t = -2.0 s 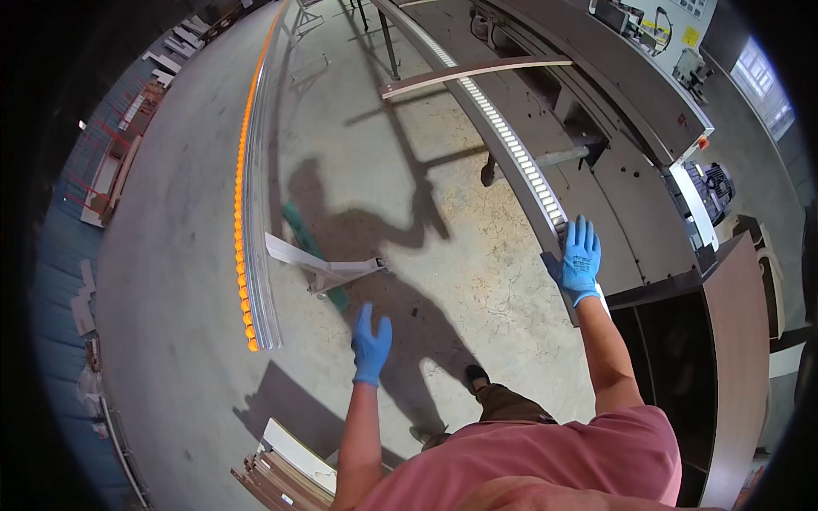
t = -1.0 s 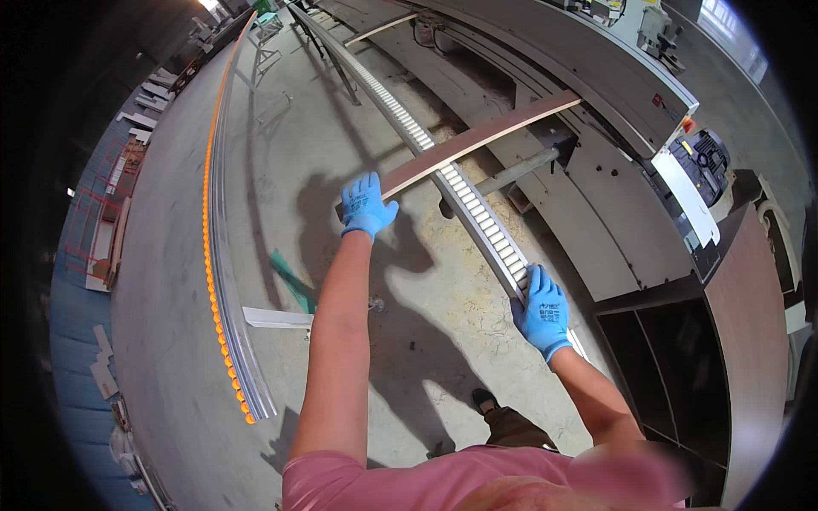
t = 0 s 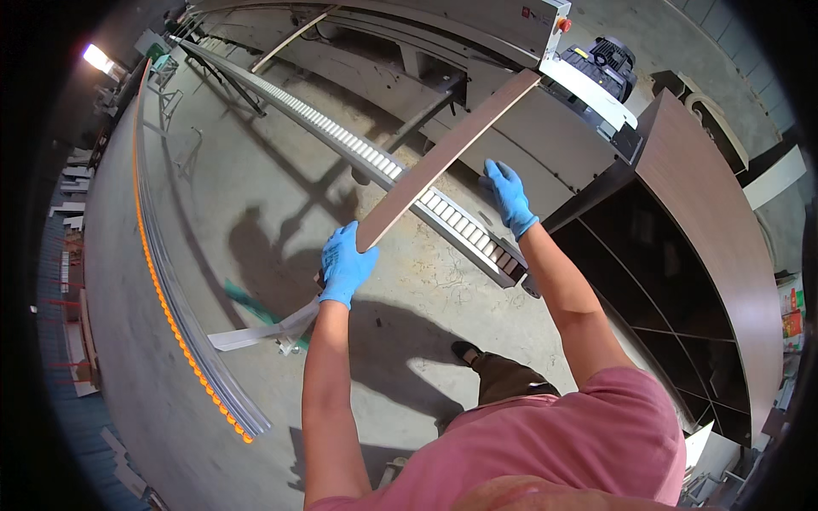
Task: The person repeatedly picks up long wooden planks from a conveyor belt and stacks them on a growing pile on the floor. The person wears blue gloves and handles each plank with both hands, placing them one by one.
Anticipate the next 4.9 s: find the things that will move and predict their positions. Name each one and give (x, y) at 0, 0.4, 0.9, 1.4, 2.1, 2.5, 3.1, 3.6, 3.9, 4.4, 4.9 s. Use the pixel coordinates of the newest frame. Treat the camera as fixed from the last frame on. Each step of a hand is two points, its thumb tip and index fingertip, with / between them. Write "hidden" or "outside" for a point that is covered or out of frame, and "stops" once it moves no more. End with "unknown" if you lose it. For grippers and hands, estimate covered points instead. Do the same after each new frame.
long brown plank with end label: (435, 162) (458, 220) (371, 473) outside outside outside outside outside outside stops
short brown plank with label: (294, 37) (294, 37) (294, 37) (294, 37) (294, 37) (294, 37) (294, 37) (294, 37) (294, 37) (477, 160) (417, 354)
left hand: (373, 246)/(361, 233) (383, 321)/(366, 293) (394, 468)/(357, 464) outside outside outside outside outside outside (413, 472)/(391, 475) (416, 443)/(387, 447)
right hand: (486, 160)/(489, 161) (511, 165)/(505, 170) (369, 406)/(367, 406) outside (436, 506)/(440, 502) (447, 500)/(449, 493) (466, 474)/(467, 467) (451, 487)/(453, 476) (417, 427)/(411, 412) (465, 154)/(468, 146) (450, 299)/(444, 295)

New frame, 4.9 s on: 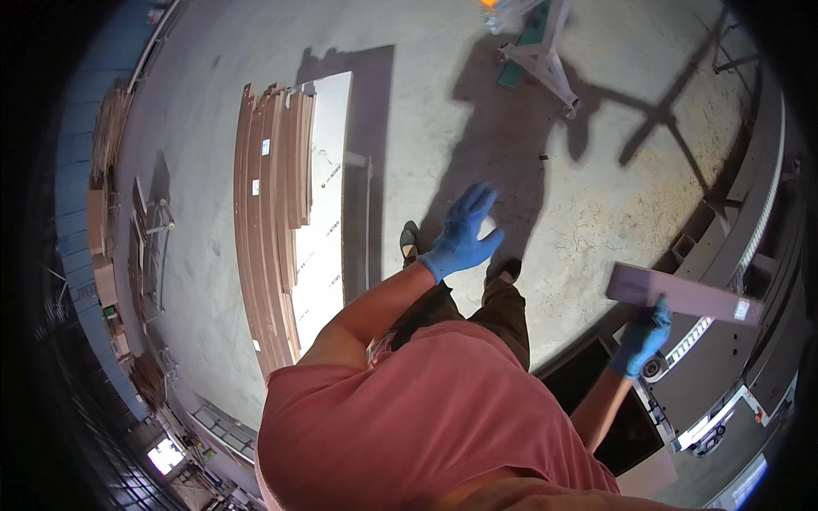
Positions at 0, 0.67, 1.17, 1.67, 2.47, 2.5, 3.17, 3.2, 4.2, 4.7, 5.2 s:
short brown plank with label: (684, 295) (315, 152) stops
short plain brown plank: hidden hidden hidden hidden (790, 233) (790, 233) (790, 233) (790, 233) (745, 298) (723, 329) (680, 373)
left hand: (498, 231)/(492, 191) (299, 254)/(287, 243) (308, 254)/(300, 247) (302, 218)/(289, 209) (314, 192)/(294, 180) (316, 192)/(294, 180) (632, 270)/(637, 229) (652, 278)/(658, 239) (685, 325)/(697, 281) (685, 319)/(690, 293) (621, 288)/(624, 257)
right hand: (665, 298)/(664, 289) (337, 200)/(340, 200) (332, 194)/(342, 201) (332, 173)/(339, 159) (411, 201)/(425, 190) (427, 204)/(441, 194) (714, 335)/(721, 335) (717, 335)/(724, 334) (761, 288)/(759, 284) (736, 324)/(735, 322) (678, 371)/(678, 359)

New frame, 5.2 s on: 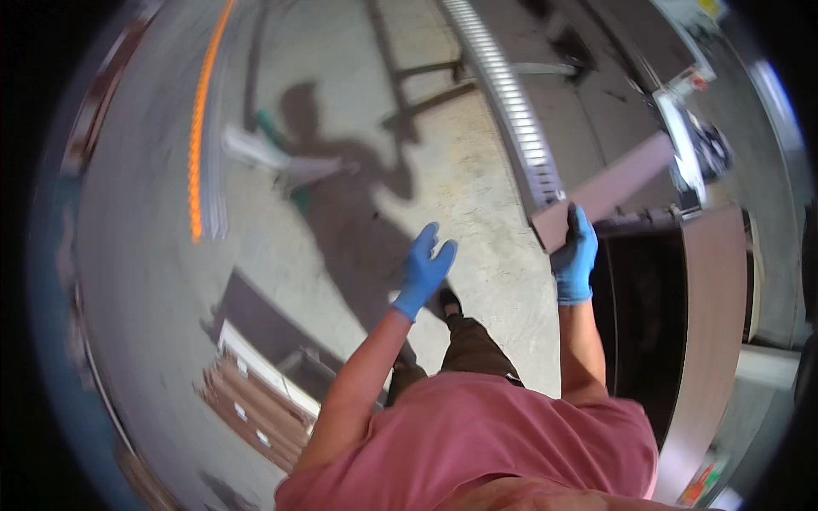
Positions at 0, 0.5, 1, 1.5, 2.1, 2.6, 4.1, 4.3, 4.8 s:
short plain brown plank: (603, 192) (293, 351) (270, 377) (267, 370) (263, 374) (257, 376) (267, 383) stops
long brown plank with middle label: hidden hidden hidden hidden hidden hidden (520, 48) (525, 64) (546, 118)
left hand: (453, 245)/(435, 224) (302, 371)/(304, 359) (295, 436)/(290, 434) (319, 445)/(315, 443) (269, 393)/(258, 396) (270, 389)/(258, 394) (348, 343)/(331, 337) (350, 323)/(334, 313) (379, 212)/(360, 184)
right hand: (577, 208)/(566, 202) (326, 403)/(319, 386) (286, 393)/(285, 387) (276, 377)/(279, 371) (277, 378)/(277, 371) (278, 382)/(279, 376) (469, 50)/(461, 57) (478, 57)/(471, 56) (487, 117)/(487, 114)

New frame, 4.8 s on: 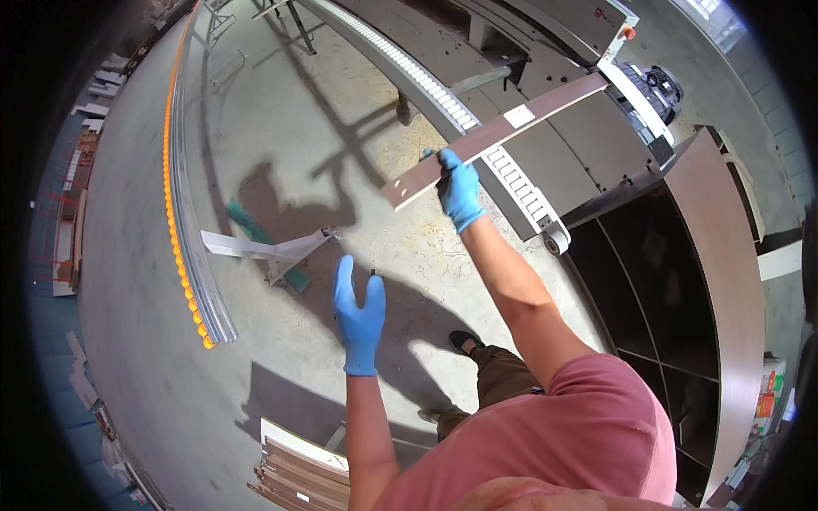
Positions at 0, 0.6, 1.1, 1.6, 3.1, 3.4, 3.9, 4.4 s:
long brown plank with middle label: (498, 130) (342, 341) outside (333, 508) stops
long brown plank with label: hidden hidden hidden hidden hidden hidden (346, 183) (440, 142)
left hand: (375, 281)/(348, 259) (370, 365)/(335, 352) (354, 508)/outside (357, 501)/(348, 510) (353, 495)/(339, 507) (361, 495)/(341, 508) (365, 497)/(350, 509) (377, 434)/(346, 436)
right hand: (444, 151)/(442, 148) (381, 436)/(368, 421) (315, 490)/(302, 476) (387, 494)/(381, 487) (375, 480)/(376, 470) (381, 478)/(382, 469) (371, 415)/(373, 405) (423, 126)/(412, 129)

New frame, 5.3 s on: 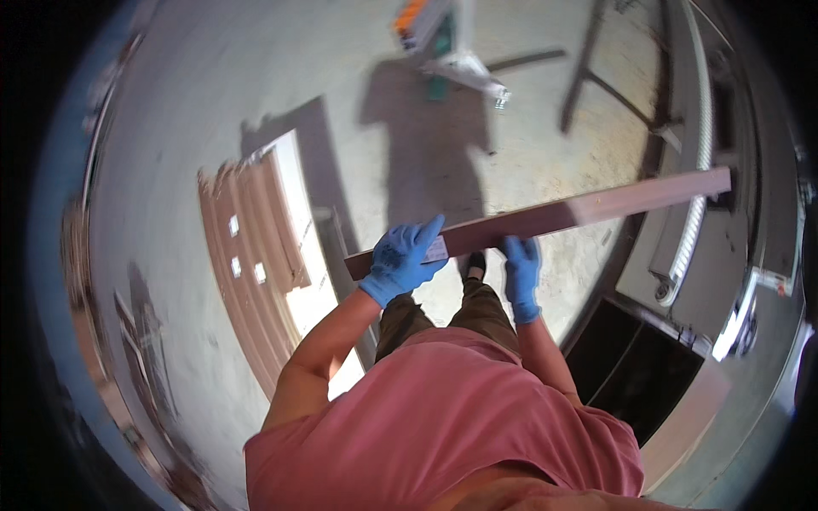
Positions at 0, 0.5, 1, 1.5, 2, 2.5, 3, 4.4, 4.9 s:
short plain brown plank: (284, 220) (284, 220) (284, 220) (284, 220) (284, 220) (292, 212) (288, 212) (282, 201) (280, 221)
long brown plank with label: (543, 218) (262, 250) (254, 262) (256, 258) (256, 257) (249, 253) (254, 253) (263, 254) (263, 254)
left hand: (441, 260)/(440, 216) (307, 337)/(280, 327) (298, 329)/(277, 327) (301, 330)/(279, 328) (292, 328)/(268, 326) (275, 277)/(250, 275) (281, 281)/(255, 278) (285, 273)/(263, 269) (345, 272)/(321, 254)
right hand: (510, 232)/(507, 224) (283, 254)/(286, 248) (273, 266)/(278, 258) (271, 268)/(280, 262) (278, 239)/(289, 223) (282, 247)/(305, 224) (275, 237)/(299, 220) (273, 221)/(290, 203) (594, 177)/(593, 178)

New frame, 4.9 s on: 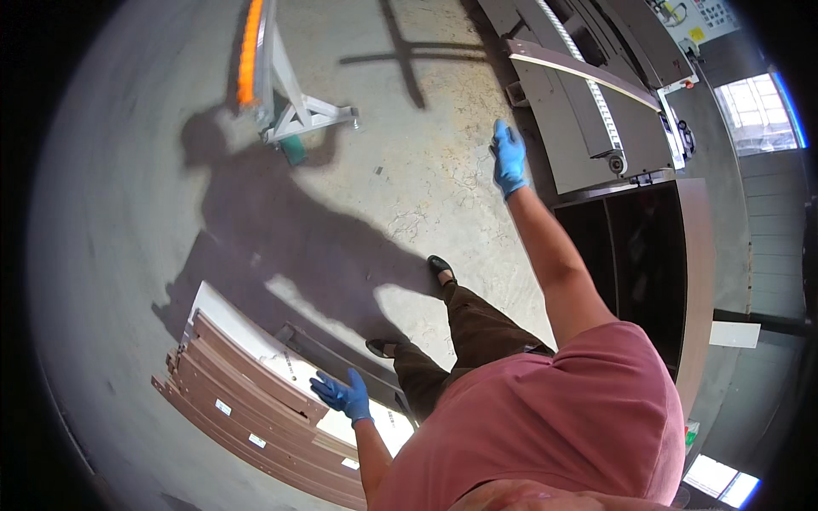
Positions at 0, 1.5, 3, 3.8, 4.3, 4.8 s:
long brown plank: (588, 72) (277, 432) (272, 416) stops
short brown plank with holes: hidden hidden (595, 23) (614, 68) (639, 124) (301, 324)
left hand: (349, 369)/(315, 371) (316, 432)/(292, 440) (329, 458)/(314, 478) (379, 327)/(362, 324) (450, 262)/(421, 255) (381, 317)/(339, 324)
right hand: (497, 122)/(494, 124) (369, 449)/(362, 443) (436, 241)/(433, 234) (601, 57)/(596, 57) (627, 134)/(616, 129) (397, 364)/(391, 355)

